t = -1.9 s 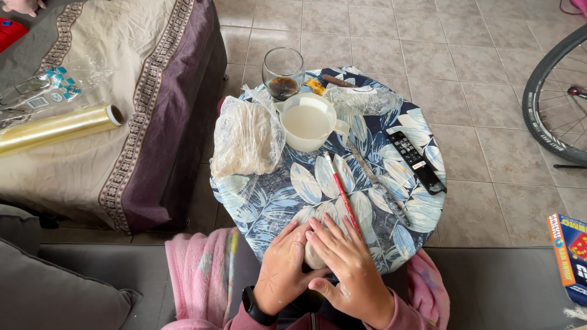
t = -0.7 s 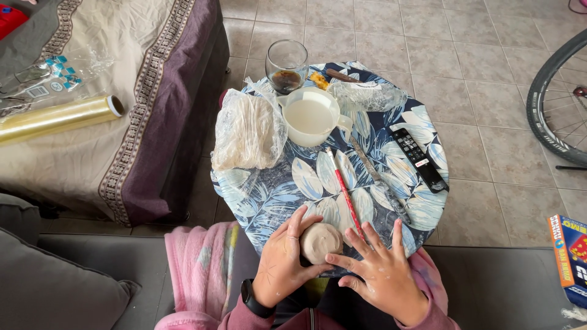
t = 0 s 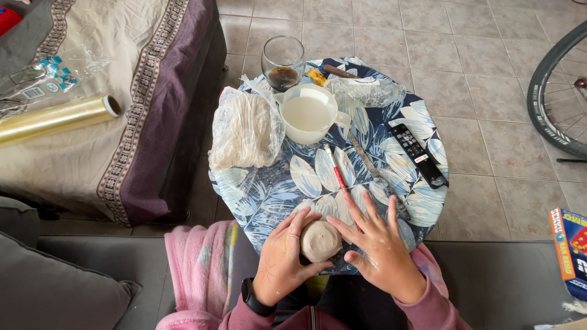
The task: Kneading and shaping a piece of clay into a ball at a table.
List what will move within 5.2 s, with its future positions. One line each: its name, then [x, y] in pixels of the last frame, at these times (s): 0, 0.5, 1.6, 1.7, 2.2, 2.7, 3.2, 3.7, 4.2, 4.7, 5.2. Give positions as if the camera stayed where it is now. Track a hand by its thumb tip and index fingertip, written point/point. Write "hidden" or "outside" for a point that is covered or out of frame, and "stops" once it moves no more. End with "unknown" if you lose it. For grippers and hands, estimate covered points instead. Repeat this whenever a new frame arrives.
left hand: [330, 265]/[310, 207] [331, 260]/[286, 201] [334, 258]/[291, 198] [326, 259]/[289, 199] [324, 259]/[299, 201] [325, 261]/[318, 214] [340, 282]/[316, 211] [336, 258]/[326, 221] [337, 259]/[326, 220] [331, 257]/[307, 211] [330, 251]/[295, 204]
right hand: [343, 257]/[326, 217] [321, 257]/[314, 217] [308, 277]/[297, 229] [306, 281]/[295, 232] [308, 287]/[298, 247] [322, 284]/[309, 263] [353, 254]/[338, 261] [333, 268]/[335, 226] [318, 271]/[336, 222] [314, 254]/[320, 214] [298, 268]/[304, 218]

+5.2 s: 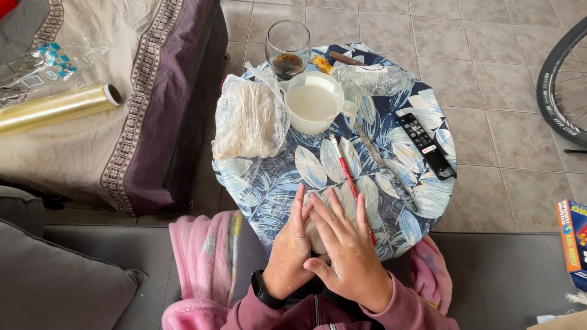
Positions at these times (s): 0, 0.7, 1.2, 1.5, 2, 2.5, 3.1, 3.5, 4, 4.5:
left hand: [334, 245]/[299, 197] [325, 255]/[309, 206] [325, 252]/[301, 203] [325, 246]/[302, 200] [340, 249]/[321, 216] [339, 248]/[319, 216] [337, 246]/[320, 214] [341, 244]/[321, 208] [344, 252]/[327, 213] [345, 249]/[327, 210]
right hand: [303, 263]/[308, 212] [299, 279]/[296, 224] [299, 293]/[302, 258] [311, 295]/[302, 258] [330, 254]/[325, 218] [315, 287]/[311, 237] [326, 283]/[321, 230] [328, 142]/[311, 120] [306, 106]/[307, 111] [311, 104]/[316, 110]

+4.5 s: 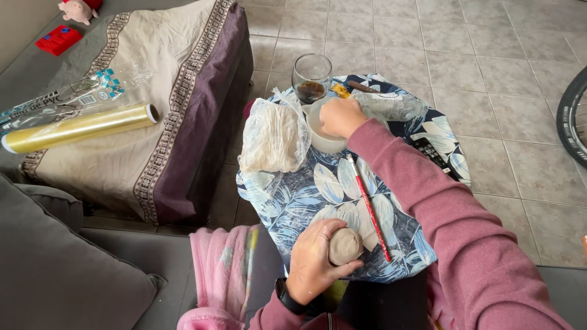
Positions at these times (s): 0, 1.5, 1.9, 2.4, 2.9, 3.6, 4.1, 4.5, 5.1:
right hand: [329, 126]/[333, 131] [324, 118]/[336, 124] [329, 119]/[340, 122] [332, 122]/[331, 128] [333, 129]/[332, 131] [330, 121]/[323, 123] [321, 118]/[337, 133] [338, 127]/[335, 131] [336, 127]/[332, 132]

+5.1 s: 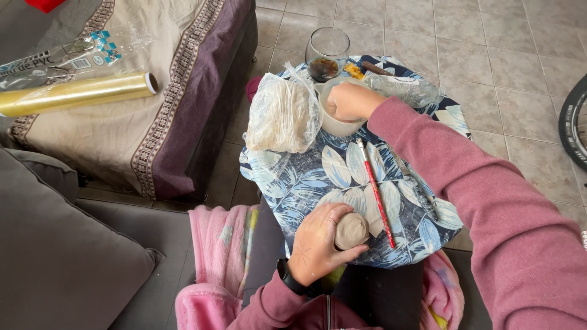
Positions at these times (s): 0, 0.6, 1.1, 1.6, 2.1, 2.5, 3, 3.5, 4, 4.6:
ball of beige-gray clay: [350, 231] [350, 230] [351, 230] [349, 230] [350, 230] [350, 231] [350, 231] [350, 230] [351, 230] [340, 196]
left hand: [365, 247]/[352, 209] [367, 246]/[352, 208] [366, 247]/[352, 208] [365, 246]/[351, 208] [366, 246]/[350, 208] [366, 247]/[351, 209] [365, 246]/[350, 209] [371, 259]/[351, 208] [358, 253]/[353, 207] [358, 214]/[312, 152]
right hand: [346, 112]/[341, 118] [334, 110]/[337, 110] [345, 87]/[339, 99] [342, 84]/[348, 97] [343, 109]/[344, 113] [337, 111]/[329, 113] [338, 110]/[338, 113] [335, 99]/[328, 95] [383, 48]/[342, 75] [375, 119]/[347, 110]

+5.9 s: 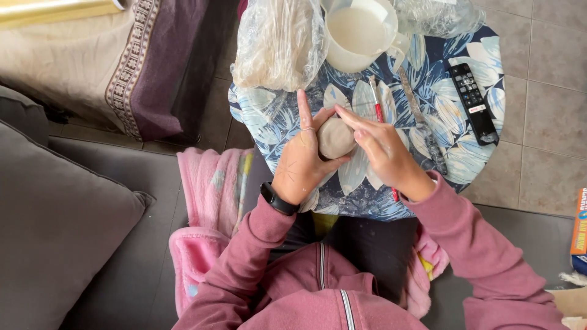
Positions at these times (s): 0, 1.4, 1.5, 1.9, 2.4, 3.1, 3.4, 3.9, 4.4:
ball of beige-gray clay: [336, 138] [335, 133] [332, 135] [328, 147] [330, 144] [333, 133] stops
left hand: [348, 161]/[299, 92] [321, 136]/[316, 99] [313, 141]/[306, 104] [257, 144]/[251, 96] [257, 141]/[260, 101] [319, 158]/[318, 109] [333, 151]/[321, 113] [333, 155]/[321, 114] [331, 157]/[317, 115]
right hand: [360, 131]/[336, 104] [346, 119]/[334, 97] [337, 111]/[319, 105] [291, 137]/[303, 135] [296, 161]/[292, 124] [335, 175]/[328, 119] [337, 162]/[323, 121] [357, 165]/[335, 136] [347, 167]/[321, 141]

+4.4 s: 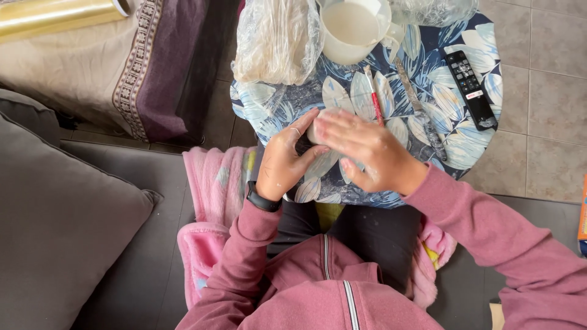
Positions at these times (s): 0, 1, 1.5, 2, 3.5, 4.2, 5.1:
ball of beige-gray clay: [328, 129] [330, 132] [333, 134] [331, 136] [398, 151] [403, 161] [353, 185]
left hand: [329, 150]/[314, 108] [330, 152]/[275, 91] [332, 155]/[275, 90] [339, 160]/[271, 98] [384, 190]/[392, 140] [392, 195]/[398, 153] [348, 175]/[359, 171]
right hand: [343, 158]/[318, 134] [365, 146]/[343, 118] [359, 119]/[330, 105] [333, 104]/[313, 122] [431, 132]/[407, 114] [442, 140]/[418, 98] [395, 168]/[379, 93]

